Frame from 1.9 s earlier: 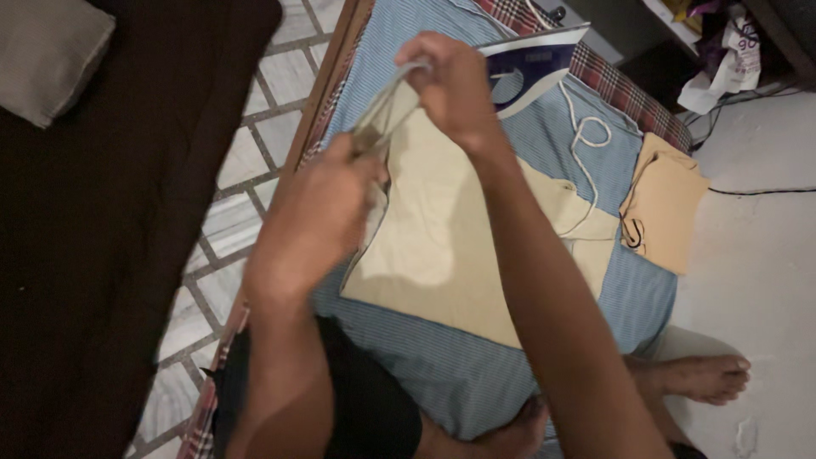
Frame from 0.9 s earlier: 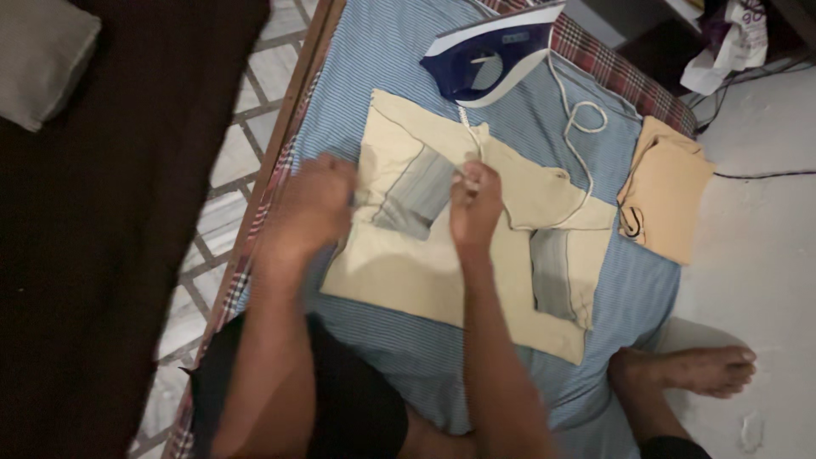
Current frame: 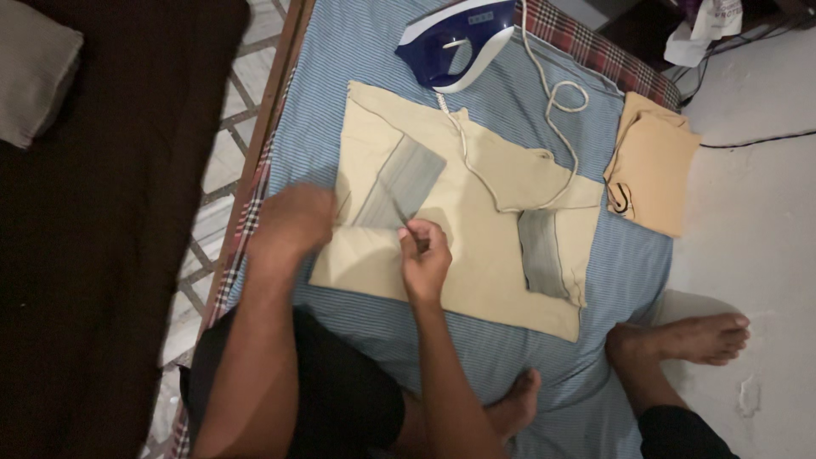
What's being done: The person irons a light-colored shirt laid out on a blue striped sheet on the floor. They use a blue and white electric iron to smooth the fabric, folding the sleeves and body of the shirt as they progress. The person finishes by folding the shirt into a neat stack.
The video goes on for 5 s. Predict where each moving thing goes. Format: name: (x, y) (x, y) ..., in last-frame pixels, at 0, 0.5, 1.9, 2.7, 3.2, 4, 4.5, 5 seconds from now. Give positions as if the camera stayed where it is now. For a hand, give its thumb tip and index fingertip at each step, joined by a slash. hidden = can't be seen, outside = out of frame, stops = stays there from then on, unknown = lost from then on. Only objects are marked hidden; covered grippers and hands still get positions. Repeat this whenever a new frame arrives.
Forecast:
pale yellow shirt with grey cuffs: (465, 223) (460, 213) (450, 204) stops
blue and white electric iron: (459, 43) (459, 43) (449, 7) (382, 149) (393, 118) (384, 119) (462, 160) (386, 143)
left hand: (320, 214)/(322, 214) (356, 213)/(362, 209) (392, 226)/(400, 220) (388, 224)/(393, 213) (385, 228)/(403, 218) (384, 228)/(396, 225) (386, 204)/(388, 204) (349, 191)/(355, 189)
right hand: (404, 230)/(412, 225) (385, 180)/(391, 156) (460, 36)/(469, 28) (379, 151)/(407, 137) (376, 105)/(402, 93) (373, 105)/(404, 96) (456, 131)/(483, 135) (377, 125)/(405, 109)

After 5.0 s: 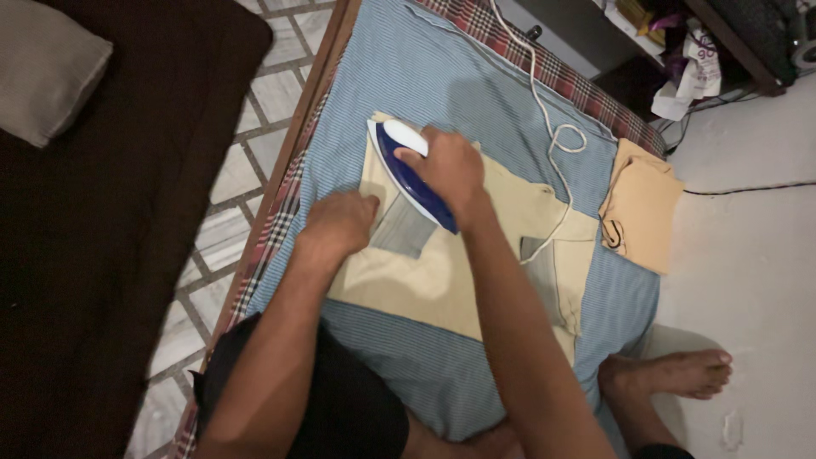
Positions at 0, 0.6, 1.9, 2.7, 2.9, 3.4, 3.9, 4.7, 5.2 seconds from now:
blue and white electric iron: (411, 176) (427, 199) (421, 193) (434, 209) (404, 198) (413, 219) (406, 199) (385, 230) (411, 249)
left hand: (362, 214)/(367, 213) (371, 127)/(375, 116) (354, 140)/(368, 123) (347, 135)/(366, 113) (344, 139)/(365, 111) (324, 143)/(354, 122) (355, 150)/(372, 134) (346, 153)/(371, 136) (357, 148)/(373, 132)
right hand: (397, 155)/(423, 143) (414, 187)/(440, 175) (407, 177)/(430, 166) (421, 192)/(443, 183) (389, 178)/(413, 167) (397, 197)/(422, 187) (386, 177)/(414, 170) (371, 225)/(391, 205) (395, 241)/(416, 226)

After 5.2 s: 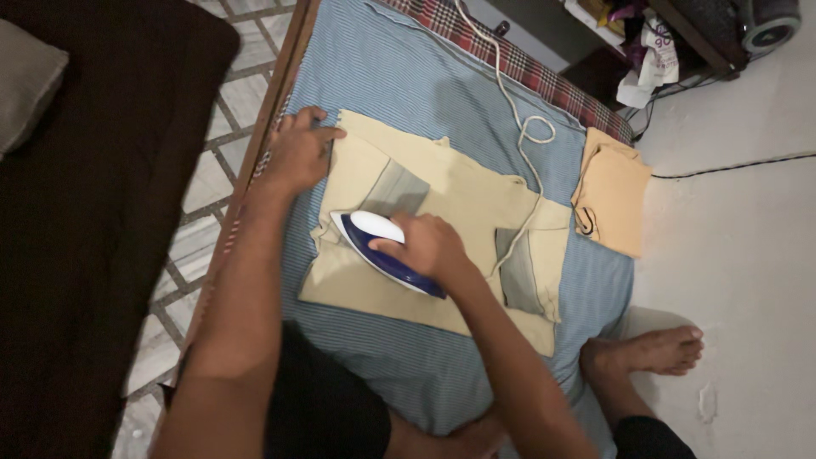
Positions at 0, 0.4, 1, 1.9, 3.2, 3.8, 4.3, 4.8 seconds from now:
blue and white electric iron: (388, 251) (365, 242) (411, 280) (347, 246) (410, 209) (404, 125) (399, 38) (406, 47)
left hand: (327, 154)/(342, 137) (327, 153)/(341, 136) (336, 176)/(339, 141) (330, 176)/(337, 141) (340, 214)/(335, 135) stops
right hand: (371, 245)/(391, 228) (350, 238)/(372, 221) (399, 271)/(421, 253) (327, 257)/(346, 230) (405, 184)/(413, 195) (582, 17)/(587, 0) (406, 84)/(415, 54) (609, 43)/(608, 9)

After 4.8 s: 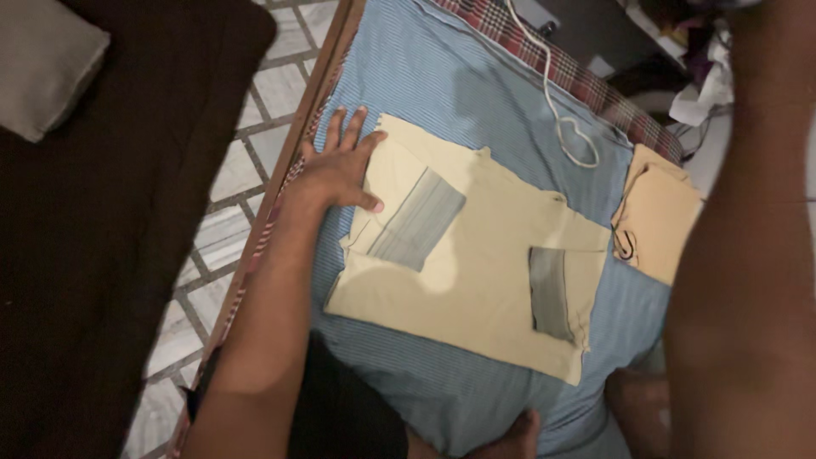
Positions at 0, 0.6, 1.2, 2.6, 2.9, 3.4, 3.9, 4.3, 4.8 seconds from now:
blue and white electric iron: (472, 44) (473, 50) (465, 84) stops
left hand: (374, 218)/(380, 134) (374, 215)/(378, 131) (374, 214)/(380, 128) (410, 208)/(410, 176) (476, 220)/(482, 204) (540, 181)/(558, 154) (408, 303)/(418, 270) (427, 236)/(444, 225) (427, 220)/(446, 216)
right hand: (702, 49)/(707, 9) (487, 76)/(490, 46) (529, 167)/(542, 164) (637, 431)/(629, 391) (627, 433)/(615, 390) outside/(584, 455) outside/(586, 456) (565, 336)/(558, 316) (515, 270)/(513, 261)

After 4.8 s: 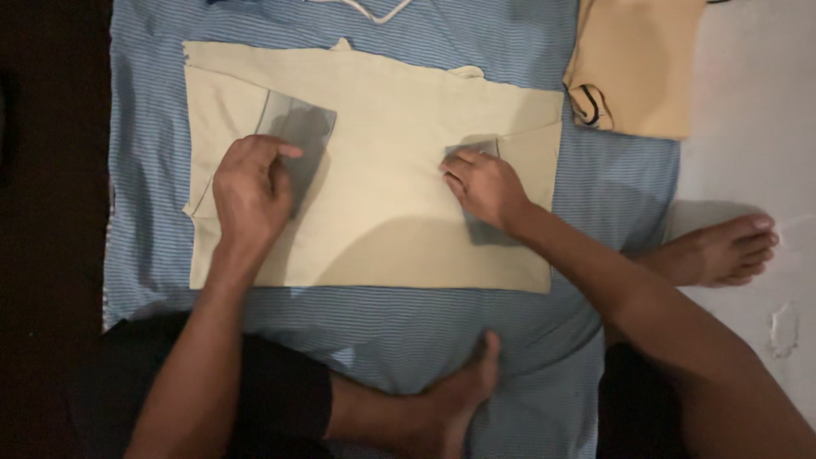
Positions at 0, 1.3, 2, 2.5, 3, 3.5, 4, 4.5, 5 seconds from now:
pale yellow shirt with grey cuffs: (372, 176) (372, 176) (372, 176) (372, 176) (372, 176) (372, 176) (372, 176) (379, 175) (391, 184)
left hand: (273, 164)/(291, 152) (306, 235)/(306, 222) (317, 223)/(307, 221) (6, 164)/outside (87, 134)/(76, 98) (368, 214)/(371, 177) (444, 299)/(470, 268) (537, 293)/(554, 255) (545, 304)/(579, 272)
right hand: (448, 180)/(445, 170) (619, 214)/(628, 185) (613, 209)/(625, 182) (616, 208)/(627, 180) (607, 207)/(613, 196) (551, 180)/(545, 187) (565, 168)/(559, 168) (553, 153)/(555, 153) (563, 136)/(565, 127)

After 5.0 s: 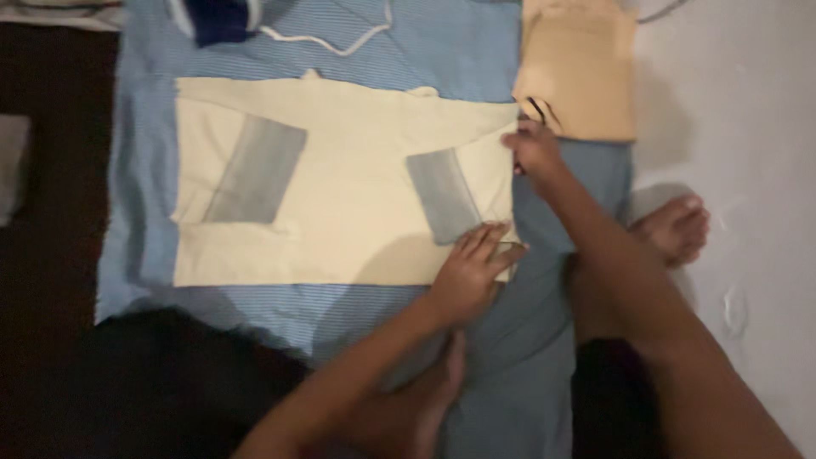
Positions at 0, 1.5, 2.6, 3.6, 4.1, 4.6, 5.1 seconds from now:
pale yellow shirt with grey cuffs: (347, 185) (220, 171) (261, 185) (285, 183) stops
left hand: (496, 282)/(521, 248) (182, 247)/(160, 212) (186, 239)/(177, 222) (263, 145)/(233, 97) (306, 179)/(283, 131) (207, 128)/(164, 96) (222, 178)/(195, 162)
right hand: (501, 135)/(504, 129) (267, 189)/(274, 168) (365, 282)/(367, 269) (317, 231)/(332, 202) (319, 235)/(333, 204) (323, 230)/(338, 201) (362, 161)/(395, 144)

